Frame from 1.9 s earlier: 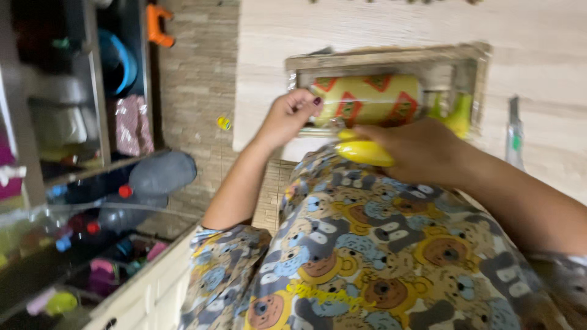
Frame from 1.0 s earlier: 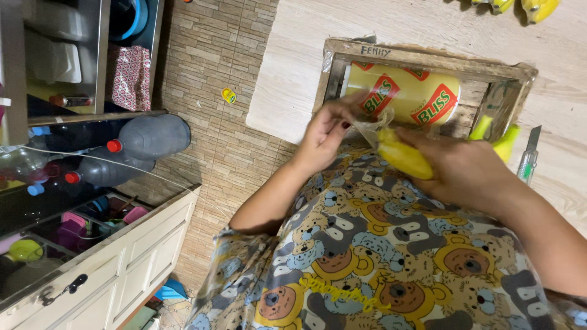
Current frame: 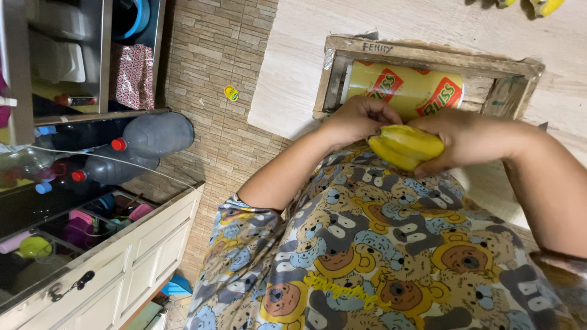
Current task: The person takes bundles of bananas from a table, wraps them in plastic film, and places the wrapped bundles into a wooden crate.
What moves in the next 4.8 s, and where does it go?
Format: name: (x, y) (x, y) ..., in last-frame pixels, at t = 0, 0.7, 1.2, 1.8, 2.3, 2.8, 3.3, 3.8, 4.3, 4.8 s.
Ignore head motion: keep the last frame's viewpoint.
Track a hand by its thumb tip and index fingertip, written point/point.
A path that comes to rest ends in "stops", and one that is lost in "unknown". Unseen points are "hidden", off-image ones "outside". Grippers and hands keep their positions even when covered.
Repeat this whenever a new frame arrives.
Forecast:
pair of bananas with green tape: (417, 147) (426, 118) (428, 118) (411, 86) (420, 84) (410, 106) (388, 101) (378, 105) (379, 99) (364, 103)
left hand: (389, 128)/(399, 122) (376, 137)/(387, 75) (388, 103)/(423, 86) (370, 109)/(387, 62) (377, 114)/(394, 66) (379, 121)/(398, 86) (368, 96)/(373, 77) (334, 35)/(332, 75) (395, 107)/(433, 110) (366, 120)/(384, 74)
right hand: (421, 178)/(408, 154) (416, 124)/(399, 122) (404, 105)/(378, 97) (439, 119)/(442, 71) (448, 116)/(447, 81) (454, 95)/(435, 132) (392, 125)/(399, 90) (390, 132)/(386, 94) (399, 102)/(380, 96) (434, 75)/(417, 64)

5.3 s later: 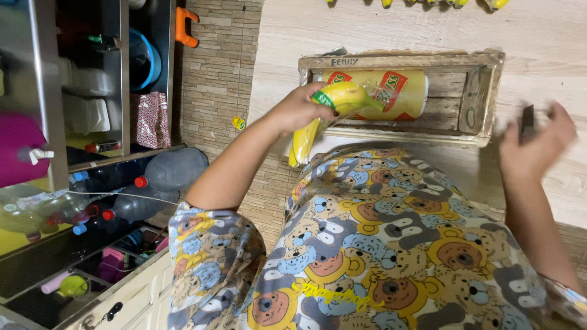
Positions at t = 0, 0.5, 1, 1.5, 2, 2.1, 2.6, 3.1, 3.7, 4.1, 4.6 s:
pair of bananas with green tape: (323, 105) (327, 70) (337, 63) (337, 67) (329, 66) (340, 70) (420, 111) (416, 175) (409, 200) (411, 188) (403, 181)
green and silver utility knife: (527, 130) (542, 139) (381, 129) (412, 110) (530, 151) (536, 151) (547, 156) stops
left hand: (334, 118)/(335, 93) (336, 72)/(340, 62) (347, 67)/(347, 58) (345, 70)/(347, 61) (328, 62)/(349, 61) (338, 71)/(360, 48) (413, 123)/(404, 70) (424, 199)/(445, 146) (417, 219)/(440, 179) (422, 200)/(433, 156) (411, 193)/(421, 146)
right hand: (509, 119)/(545, 106) (522, 155)/(543, 146) (395, 146)/(388, 131) (418, 141)/(420, 116) (513, 169)/(532, 160) (507, 163)/(535, 141) (429, 126)/(427, 79) (424, 151)/(448, 117) (499, 290)/(473, 241) (486, 242)/(486, 238) (585, 189)/(578, 216)

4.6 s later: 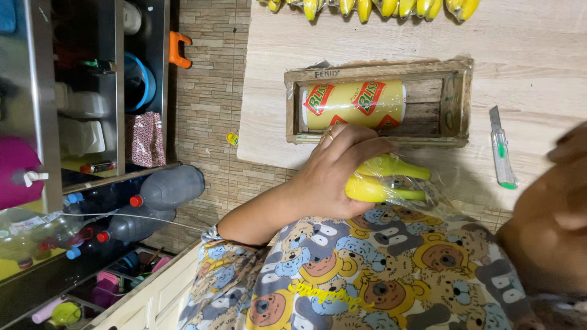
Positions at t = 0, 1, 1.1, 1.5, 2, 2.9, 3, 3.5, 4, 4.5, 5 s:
pair of bananas with green tape: (376, 179) (383, 188) (379, 190) (366, 171) (383, 180) (381, 187) (382, 192) (381, 198) stops
left hand: (385, 189)/(389, 145) (391, 193)/(411, 182) (389, 196)/(402, 173) (369, 196)/(376, 137) (368, 188)/(399, 110) (376, 170)/(433, 115) (381, 173)/(438, 140) (379, 185)/(427, 109) (376, 190)/(428, 109) (378, 193)/(438, 140) (377, 188)/(433, 113)
right hand: (536, 176)/(535, 202) (413, 144)/(429, 160) (431, 147)/(432, 152) (453, 185)/(514, 164) (462, 154)/(468, 135) (450, 156)/(428, 50) (399, 157)/(382, 94) (425, 145)/(397, 101) (421, 165)/(402, 110) (429, 192)/(412, 125) (393, 191)/(403, 108)

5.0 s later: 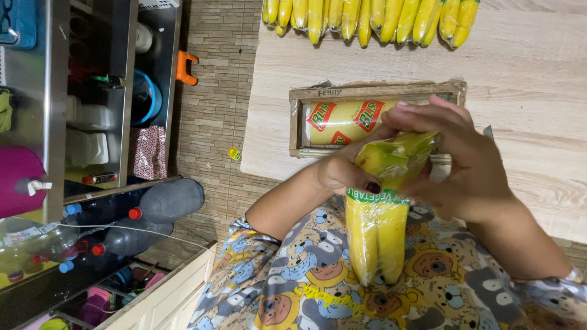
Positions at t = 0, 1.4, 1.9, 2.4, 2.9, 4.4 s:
pair of bananas with green tape: (379, 197) (405, 142) (402, 138) (398, 128) (397, 129) (394, 120)
left hand: (376, 188)/(425, 121) (400, 175)/(418, 126) (376, 126)/(398, 118) (364, 111)/(393, 100) (364, 113)/(416, 130) (364, 103)/(390, 76)
right hand: (390, 190)/(397, 114) (412, 119)/(453, 69) (391, 152)/(473, 53) (373, 164)/(457, 70) (407, 128)/(439, 69) (369, 150)/(409, 90)

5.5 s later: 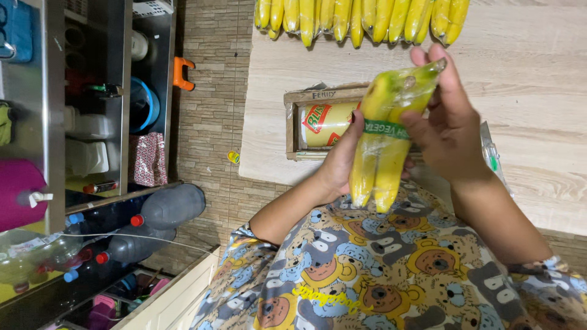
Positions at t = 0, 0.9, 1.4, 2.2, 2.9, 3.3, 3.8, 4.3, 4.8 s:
pair of bananas with green tape: (389, 131) (380, 127) (374, 125) (377, 124) (384, 127) (385, 141) (393, 118) (385, 116) (362, 118)
left hand: (355, 114)/(411, 140) (346, 112)/(400, 123) (340, 110)/(396, 120) (345, 106)/(392, 101) (353, 111)/(399, 124) (359, 121)/(399, 135) (377, 131)/(379, 104) (387, 168)/(379, 110) (358, 114)/(377, 104)
right hand: (406, 117)/(438, 53) (390, 141)/(420, 78) (376, 185)/(422, 75) (388, 238)/(358, 164) (415, 157)/(494, 75) (387, 124)/(415, 61) (398, 102)/(437, 54) (400, 131)/(380, 95) (401, 131)/(386, 119)

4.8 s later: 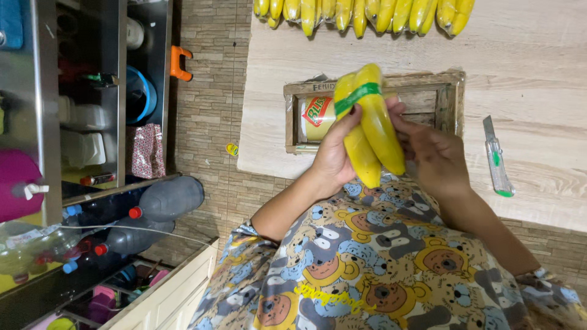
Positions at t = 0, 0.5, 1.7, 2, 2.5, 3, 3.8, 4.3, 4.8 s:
pair of bananas with green tape: (367, 115) (356, 114) (407, 91) (500, 7) outside outside outside outside outside
roll of Bliss plastic film: (335, 119) (335, 119) (335, 119) (335, 119) (335, 119) (335, 119) (335, 119) (354, 126) (364, 130)
left hand: (362, 110)/(383, 100) (337, 97)/(372, 92) (397, 152)/(399, 99) (404, 152)/(412, 115) (347, 134)/(349, 114) (344, 130)/(345, 114) (319, 127)/(319, 109) (313, 135)/(300, 115) (332, 145)/(312, 112)
right hand: (407, 129)/(392, 116) (389, 170)/(389, 151) (395, 127)/(409, 99) (487, 34)/(489, 33) outside outside (475, 7)/outside (398, 118)/(410, 112) (412, 138)/(426, 118)

